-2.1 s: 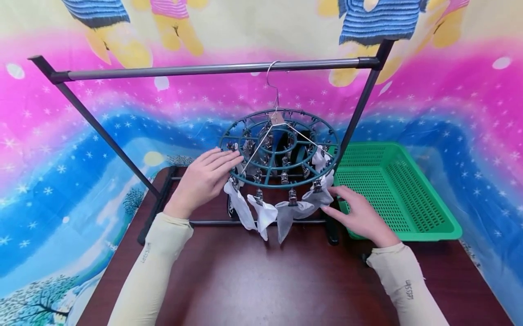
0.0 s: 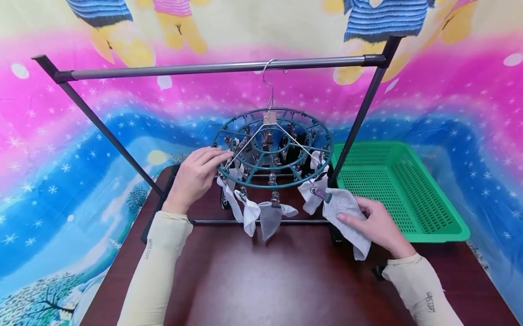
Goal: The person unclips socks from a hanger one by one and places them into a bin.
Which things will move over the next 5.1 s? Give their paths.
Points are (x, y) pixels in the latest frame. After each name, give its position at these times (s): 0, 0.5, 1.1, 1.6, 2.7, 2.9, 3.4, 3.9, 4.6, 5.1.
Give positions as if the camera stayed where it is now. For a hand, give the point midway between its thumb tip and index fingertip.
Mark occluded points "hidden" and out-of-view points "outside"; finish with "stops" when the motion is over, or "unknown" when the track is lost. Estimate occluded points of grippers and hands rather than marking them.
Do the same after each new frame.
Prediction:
gray sock: (347, 220) (357, 220) (356, 220) (358, 218) (358, 220) (356, 220) (356, 220) (355, 221) (355, 222) (370, 233)
right hand: (344, 213) (358, 220) (364, 225) (363, 224) (362, 227) (363, 227) (361, 227) (361, 226) (361, 227) (370, 228)

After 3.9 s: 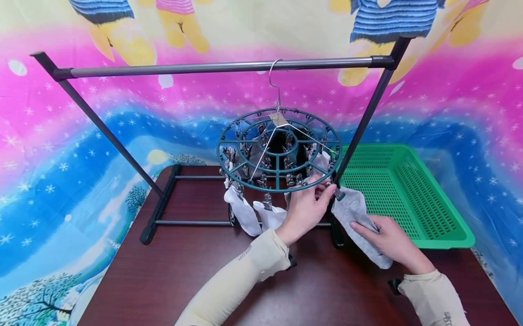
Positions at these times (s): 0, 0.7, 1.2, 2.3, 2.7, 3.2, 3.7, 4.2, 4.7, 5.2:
gray sock: (358, 225) (359, 226) (375, 239) (378, 168) (367, 165) (357, 180) (357, 185) (359, 190) (358, 193) (356, 194)
left hand: (337, 187) (333, 186) (331, 185) (328, 187) (326, 186) stops
right hand: (364, 230) (365, 231) (373, 233) (375, 157) (364, 156) (356, 166) (360, 174) (364, 180) (363, 187) (359, 189)

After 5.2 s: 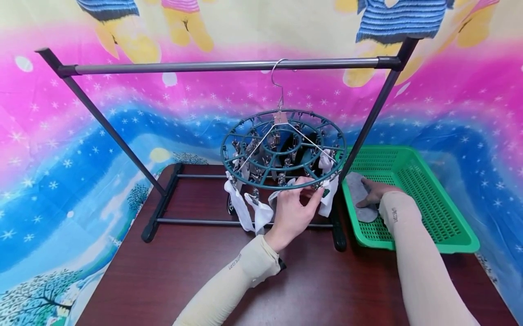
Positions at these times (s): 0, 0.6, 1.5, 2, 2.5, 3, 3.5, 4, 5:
gray sock: (273, 197) (273, 197) (273, 197) (273, 197) (273, 197) (273, 197) (302, 224) (315, 217) (345, 222)
left hand: (325, 187) (324, 191) (326, 214) (252, 173) (250, 179) (261, 184) (267, 186) (263, 184) (261, 183)

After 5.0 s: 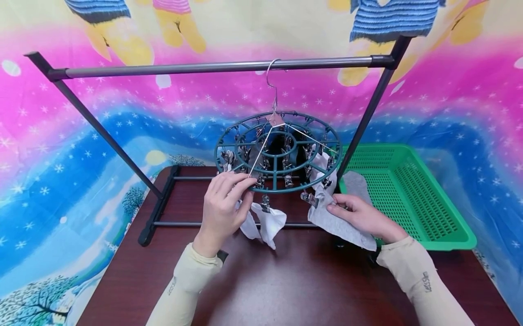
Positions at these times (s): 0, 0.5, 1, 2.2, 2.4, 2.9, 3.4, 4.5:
gray sock: (339, 224) (342, 225) (338, 224) (343, 225) (343, 225) (341, 226) (340, 227) (358, 220)
left hand: (257, 185) (256, 185) (301, 219) (313, 196) (314, 195) (313, 195) (313, 194) (307, 189)
right hand: (335, 212) (338, 212) (333, 213) (330, 218) (328, 219) (327, 219) (328, 220) (350, 209)

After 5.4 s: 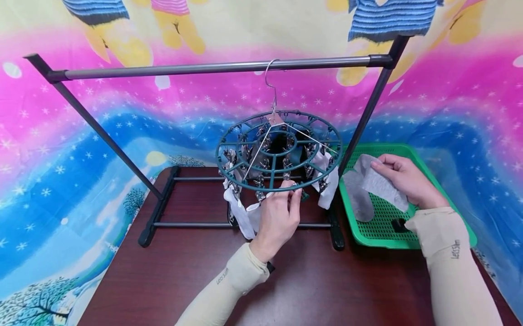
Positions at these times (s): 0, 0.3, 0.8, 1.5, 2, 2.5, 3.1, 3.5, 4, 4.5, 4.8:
gray sock: (380, 182) (381, 175) (379, 175) (385, 185) (387, 190) (386, 191) (386, 194) (385, 193) stops
right hand: (377, 169) (379, 162) (383, 159) (394, 172) (393, 180) (390, 187) (384, 186) (386, 189) (382, 190) stops

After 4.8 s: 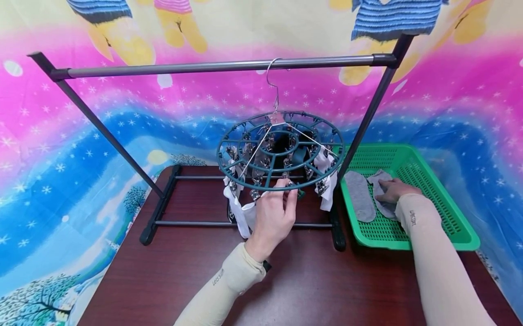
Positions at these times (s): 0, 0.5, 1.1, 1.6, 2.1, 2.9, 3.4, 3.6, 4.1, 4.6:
white sock: (250, 215) (250, 215) (250, 215) (250, 215) (250, 215) (250, 215) (250, 215) (286, 222) (293, 223) (321, 224)
left hand: (299, 188) (300, 188) (303, 190) (304, 205) (250, 195) (233, 175) (238, 180) (241, 180) stops
right hand: (382, 189) (383, 189) (382, 189) (384, 187) (386, 174) (341, 196) (302, 218) (290, 225) (294, 227) (318, 221)

